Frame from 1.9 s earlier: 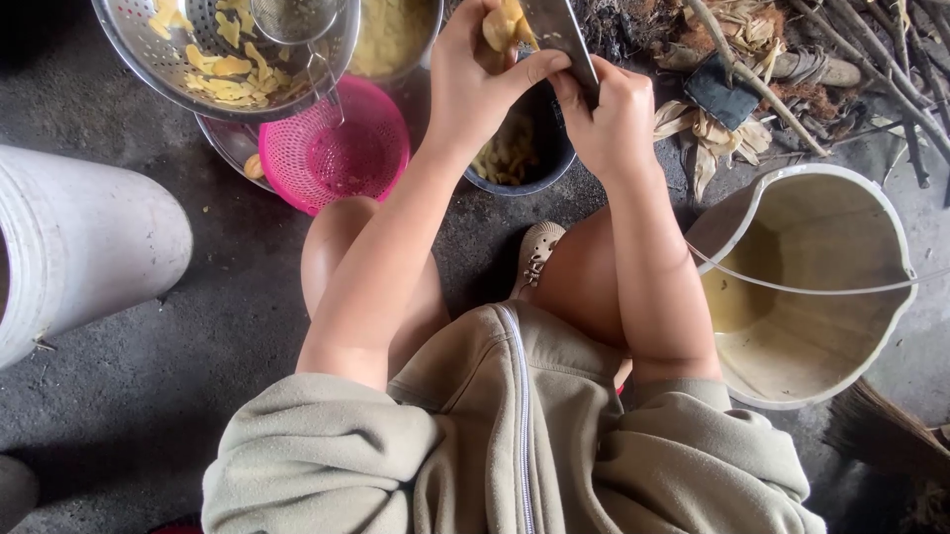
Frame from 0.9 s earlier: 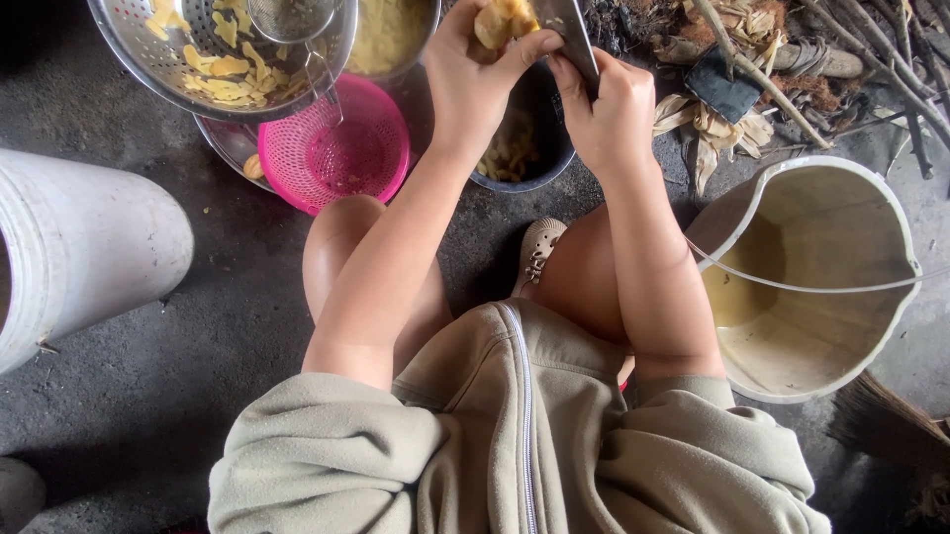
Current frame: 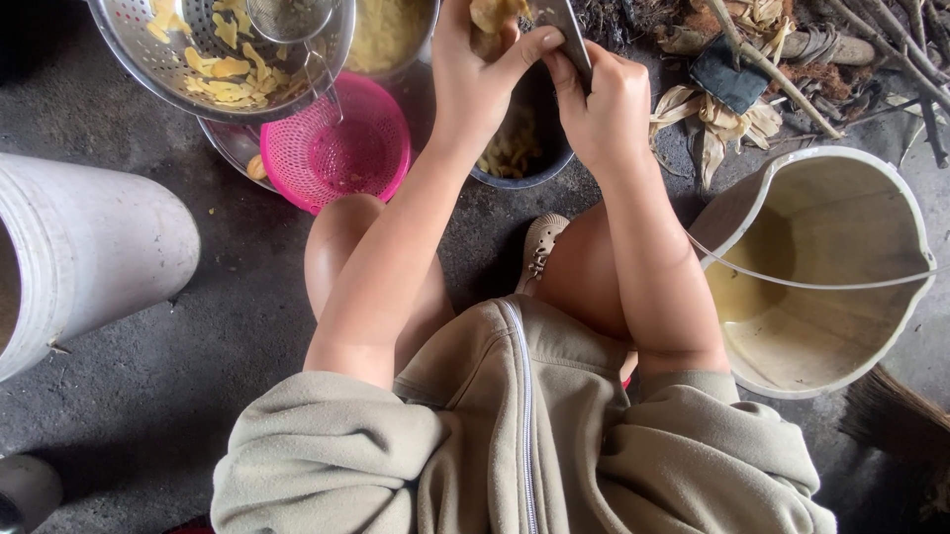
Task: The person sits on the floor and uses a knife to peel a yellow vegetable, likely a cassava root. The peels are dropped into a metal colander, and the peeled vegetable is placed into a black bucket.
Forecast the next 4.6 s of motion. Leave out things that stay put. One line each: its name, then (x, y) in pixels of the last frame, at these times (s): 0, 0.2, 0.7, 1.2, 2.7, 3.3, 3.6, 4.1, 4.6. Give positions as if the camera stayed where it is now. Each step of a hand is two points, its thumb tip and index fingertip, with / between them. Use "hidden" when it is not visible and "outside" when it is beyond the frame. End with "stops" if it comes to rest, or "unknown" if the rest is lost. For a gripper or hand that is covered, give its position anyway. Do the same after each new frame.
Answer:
large knife with dark handle: (561, 21) (561, 22) (587, 31) (568, 39) (559, 49) (579, 54) (602, 43) (591, 44) (573, 40)
knobby yellow root piece: (496, 15) (496, 13) (511, 18) (522, 35) (522, 37) (513, 62) (517, 32) (513, 33) (501, 43)
left hand: (552, 28)/(505, 8) (551, 27)/(501, 10) outside/(505, 5) (491, 11)/(523, 23) (492, 21)/(530, 40) (485, 13)/(512, 52) (507, 12)/(514, 23) (543, 36)/(529, 36) (534, 44)/(507, 34)
right hand: (553, 53)/(565, 71) (555, 50)/(566, 57) (598, 26)/(591, 83) (586, 27)/(583, 86) (582, 37)/(579, 86) (607, 19)/(575, 61) (631, 8)/(614, 52) (616, 24)/(607, 57) (564, 47)/(582, 57)

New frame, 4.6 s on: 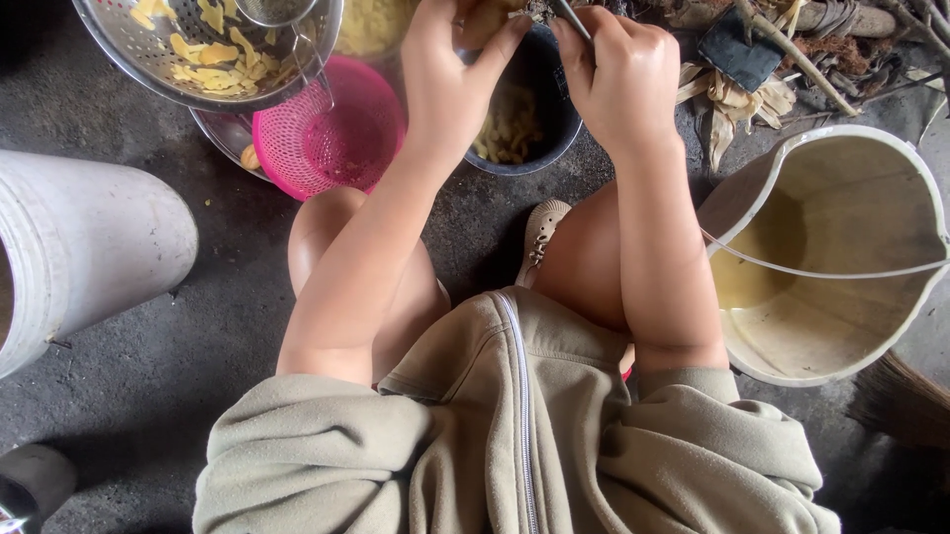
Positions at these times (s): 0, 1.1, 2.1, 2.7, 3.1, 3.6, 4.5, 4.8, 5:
large knife with dark handle: (568, 15) (602, 13) (596, 6) (635, 1) (659, 5) (654, 2) (550, 15) (553, 15) (571, 9)
knobby yellow root piece: (488, 21) (496, 13) (514, 10) (498, 4) (504, 30) (501, 17) (491, 19) (488, 13) (487, 7)
left hand: (524, 21)/(495, 10) (511, 15)/outside (530, 24)/outside (519, 3)/outside outside (545, 38)/(509, 16) (530, 39)/(485, 68) (519, 25)/(496, 44) (509, 15)/(489, 43)
right hand: (559, 23)/(578, 34) (579, 12)/(583, 23) (576, 19)/(595, 55) outside/(591, 31) outside/(625, 25) outside/(612, 18) (547, 40)/(584, 62) (548, 37)/(583, 56) (558, 20)/(579, 36)

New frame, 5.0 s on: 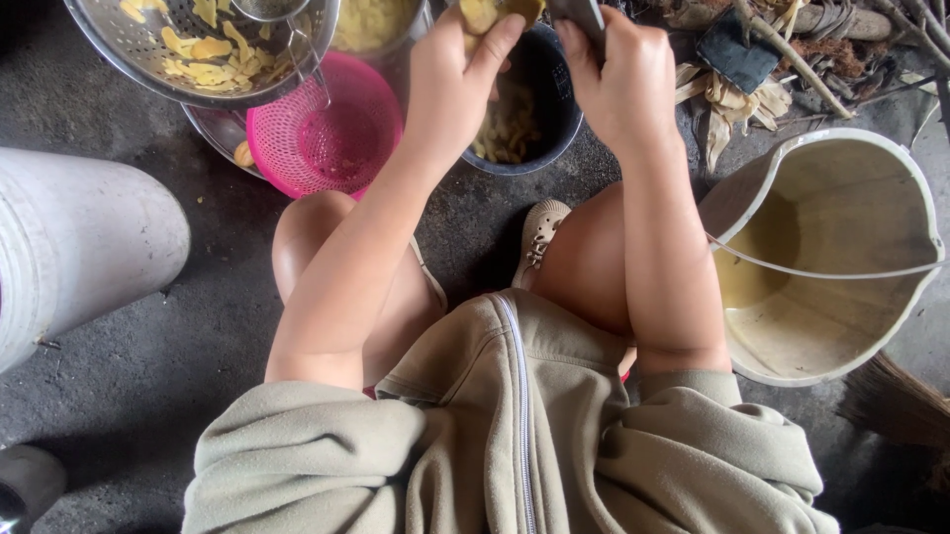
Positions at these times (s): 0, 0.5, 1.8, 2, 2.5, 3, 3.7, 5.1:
large knife with dark handle: (577, 15) (567, 19) (580, 16) (581, 17) (589, 25) (608, 18) hidden (577, 20)
knobby yellow root piece: (494, 13) (484, 13) (518, 28) (518, 28) (518, 27) (511, 27) (509, 27) (510, 37)
left hand: (517, 22)/(496, 49) (518, 12)/(500, 39) (506, 41)/outside (507, 43)/outside (524, 34)/outside (510, 35)/outside (499, 37)/outside (483, 49)/outside
right hand: (565, 26)/(584, 41) (553, 31)/(574, 55) (565, 31)/(596, 70) (561, 27)/(589, 63) (572, 21)/(579, 49) (581, 13)/(597, 35) unknown

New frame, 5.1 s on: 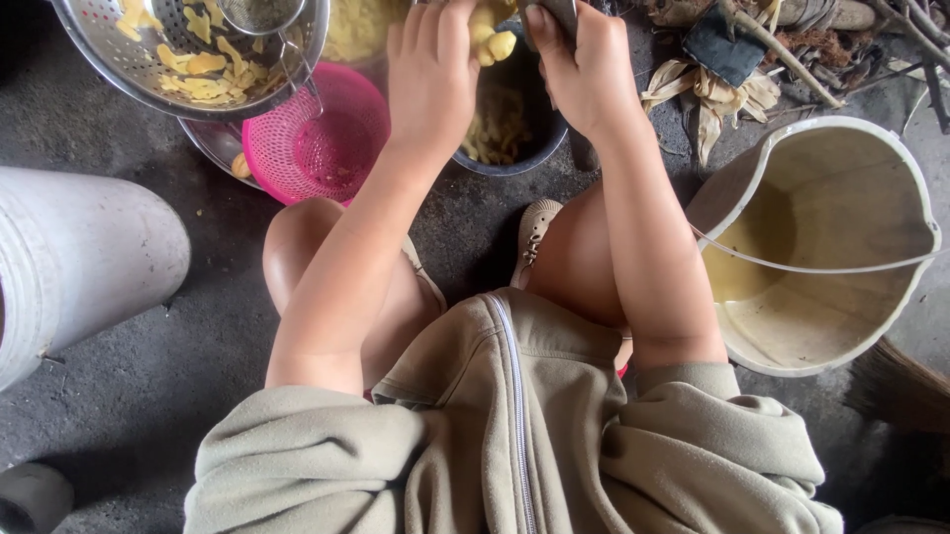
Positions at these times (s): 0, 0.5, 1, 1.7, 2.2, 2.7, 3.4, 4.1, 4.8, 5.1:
large knife with dark handle: (555, 13) (556, 18) (551, 18) (558, 13) (537, 14) (585, 146) (583, 16) (575, 18) (593, 5) (578, 12)
left hand: (466, 47)/outside (470, 52)/(477, 16) (477, 53)/(481, 13) (471, 39)/outside (458, 27)/(476, 25) (475, 43)/outside (489, 22)/(505, 25) (500, 32)/(503, 7) (480, 13)/(480, 3) (488, 17)/(494, 11)
right hand: (531, 9)/(550, 38) (536, 22)/(561, 54) (540, 16)/(553, 35) (539, 13)/(557, 42) (531, 20)/(558, 30) outside/(588, 33) (559, 7)/(577, 5) (544, 7)/(572, 14) outside/(588, 24) outside/(562, 28)

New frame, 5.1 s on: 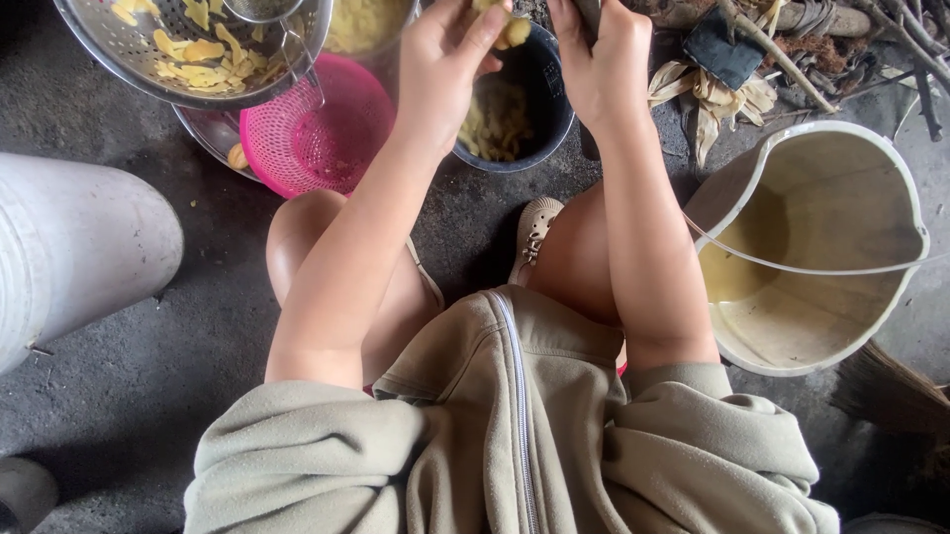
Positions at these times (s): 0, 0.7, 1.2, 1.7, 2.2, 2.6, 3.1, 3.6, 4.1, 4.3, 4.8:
large knife with dark handle: (588, 12) (586, 11) (587, 14) (582, 22) (601, 138) outside outside outside outside outside outside
knobby yellow root piece: (505, 22) (505, 23) (510, 30) (519, 38) (463, 67) hidden hidden hidden hidden hidden hidden
slender branched yellow root piece: hidden hidden hidden hidden hidden hidden hidden hidden hidden (529, 129) (504, 128)
left hand: (501, 14)/(506, 8) (502, 15)/(511, 5) (512, 25)/(519, 14) (522, 42)/(529, 31) (460, 84)/(453, 59) (484, 102)/(492, 102) (496, 148)/(500, 126) (510, 137)/(502, 128) (510, 137)/(510, 112) (538, 133)/(519, 124) (510, 109)/(494, 121)
right hand: outside/(571, 28) outside/(570, 24) outside/(569, 50) (557, 6)/outside outside/(608, 20) outside/(582, 12) outside outside/(506, 12) outside/(519, 19) outside/(522, 17) outside/(527, 17)

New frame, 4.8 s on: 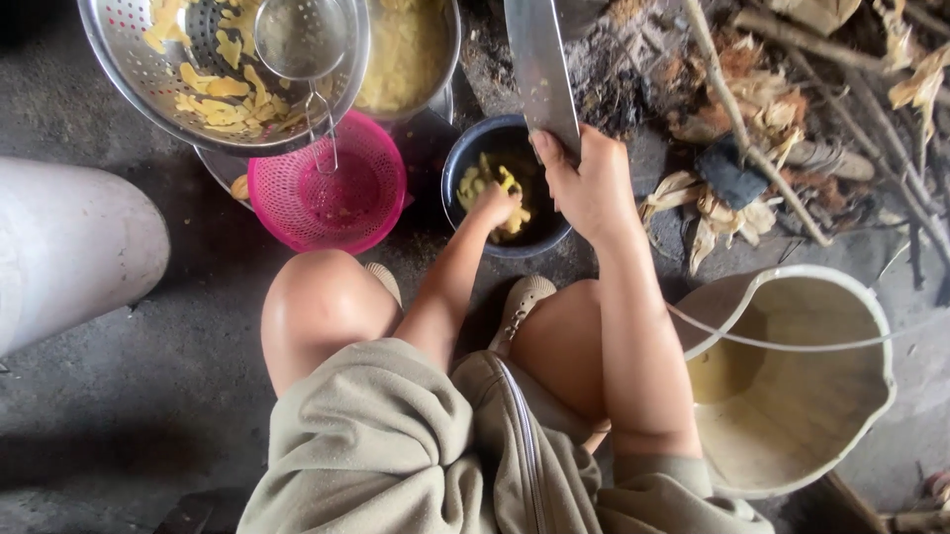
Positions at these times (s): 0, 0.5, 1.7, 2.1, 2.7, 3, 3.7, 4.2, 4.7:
large knife with dark handle: (546, 86) (574, 112) hidden (607, 186) (574, 157) (576, 157) (593, 185) (637, 186) (644, 173)
slender branched yellow root piece: (512, 208) (505, 182) (544, 128) (530, 176) (511, 154) (494, 151) (513, 153) (511, 194) (494, 207)
left hand: (521, 192)/(504, 198) (492, 144)/(525, 170) (542, 141)/(540, 133) (571, 199)/(532, 176) (558, 179)/(528, 176) (556, 176)/(516, 159) (527, 166)/(520, 171) (513, 198)/(508, 202) (499, 204)/(486, 209)
right hand: (537, 134)/(550, 161) (559, 138)/(575, 169) unknown

